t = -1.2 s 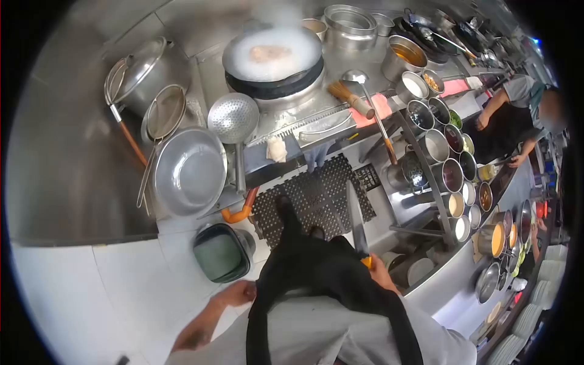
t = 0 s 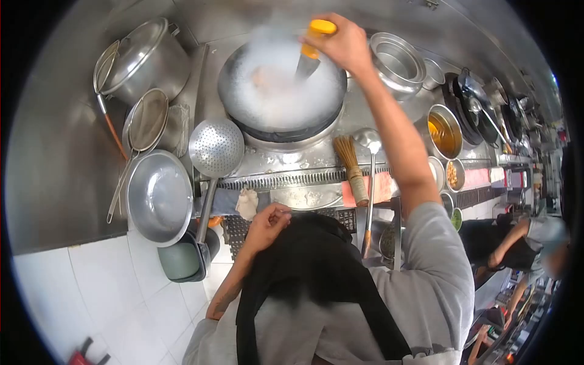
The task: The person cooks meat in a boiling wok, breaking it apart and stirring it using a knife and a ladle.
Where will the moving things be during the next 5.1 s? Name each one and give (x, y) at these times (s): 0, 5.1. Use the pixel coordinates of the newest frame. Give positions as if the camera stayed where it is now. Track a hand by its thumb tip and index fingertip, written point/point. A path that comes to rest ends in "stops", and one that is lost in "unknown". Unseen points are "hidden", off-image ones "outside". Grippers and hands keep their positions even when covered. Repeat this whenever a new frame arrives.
yellow-handled knife: (311, 51) outside
left hand: (289, 217)/(288, 212) (240, 267)/(242, 268)

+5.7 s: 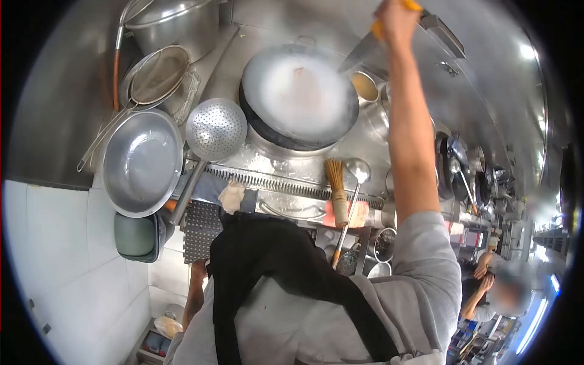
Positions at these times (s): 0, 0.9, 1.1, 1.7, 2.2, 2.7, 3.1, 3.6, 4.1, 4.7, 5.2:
yellow-handled knife: (374, 35) (400, 51) (376, 89) (451, 156) (489, 218) (486, 238) (439, 195) (386, 205) (404, 216) (417, 165) (400, 132)
long steel ladle with wooden grip: (349, 210) (349, 210) (349, 210) (349, 210) (349, 210) (374, 211) (285, 75) (213, 147) (224, 189) (267, 64) (231, 73)
left hand: (211, 263)/(208, 257) (208, 254)/(207, 254) (173, 226)/(182, 224) (276, 222)/(268, 221) (354, 251)/(341, 256) (375, 240)/(367, 244) (269, 104)/(265, 92) (200, 202)/(199, 219) (219, 240)/(224, 260) (264, 78)/(260, 66) (205, 91)/(217, 74)
right hand: outside/(393, 1) (436, 23)/(429, 32) (410, 53)/(405, 64) (481, 140)/(467, 149) (515, 231)/(502, 227) (512, 264)/(495, 271) (463, 187)/(446, 193) (411, 182)/(398, 198) (423, 196)/(412, 211) (434, 146)/(420, 159) (417, 112)/(405, 127)

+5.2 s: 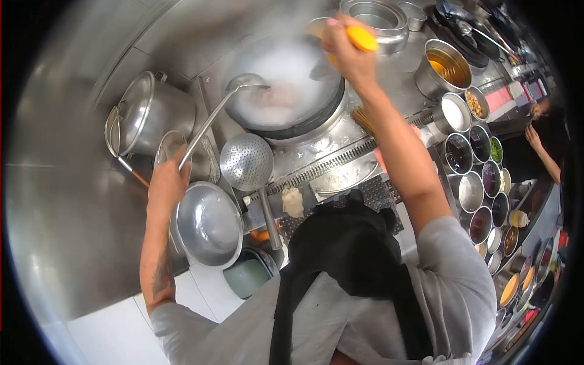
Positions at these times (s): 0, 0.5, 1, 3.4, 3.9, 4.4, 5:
yellow-handled knife: (336, 53) (292, 73) (250, 57) (298, 25) (336, 61) (283, 37) (354, 49)
long steel ladle with wooden grip: (206, 125) (215, 141) (221, 135) (226, 134) (227, 140) (228, 137) (229, 147)
left hand: (188, 162)/(186, 144) (207, 183)/(199, 165) (203, 173)/(200, 156) (220, 177)/(214, 161) (222, 182)/(214, 166) (223, 180)/(215, 164) (231, 185)/(223, 172)
right hand: (327, 21)/(335, 44) (274, 41)/(285, 60) outside/(233, 12) outside (357, 27)/(352, 30) outside/(282, 2) (358, 17)/(364, 19)

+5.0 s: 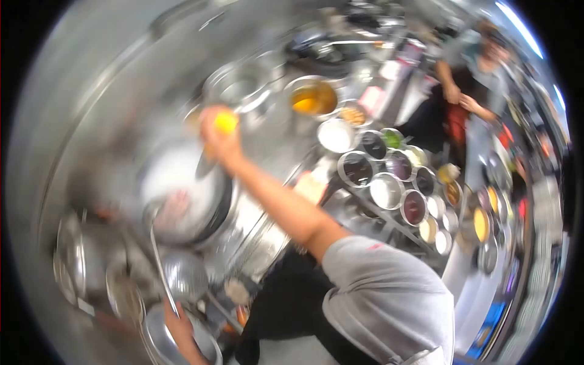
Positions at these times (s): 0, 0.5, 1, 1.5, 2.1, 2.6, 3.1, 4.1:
yellow-handled knife: (212, 151) (215, 154) (218, 157) (221, 160) (189, 154) (155, 159) (180, 146) hidden

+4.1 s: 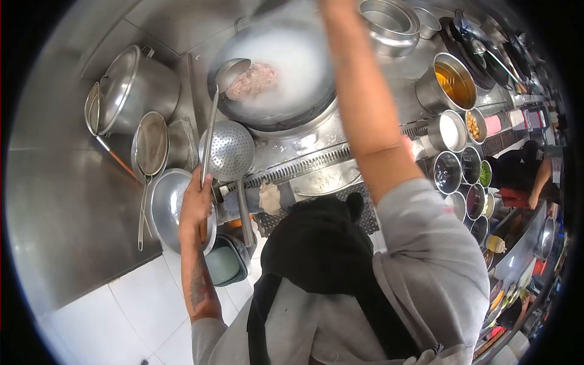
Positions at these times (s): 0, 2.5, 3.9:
yellow-handled knife: hidden (276, 27) (290, 43)

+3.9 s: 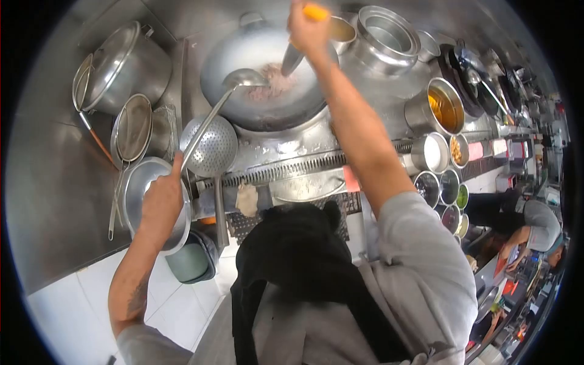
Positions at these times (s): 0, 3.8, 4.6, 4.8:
yellow-handled knife: (297, 46) (294, 6) (283, 53) (295, 23)
long steel ladle with wooden grip: (205, 125) (203, 125) (185, 124) (195, 128)
left hand: (171, 183)/(177, 151) (167, 191)/(173, 162) (139, 170)/(152, 142) (153, 178)/(164, 150)
right hand: outside outside outside/(287, 15) outside

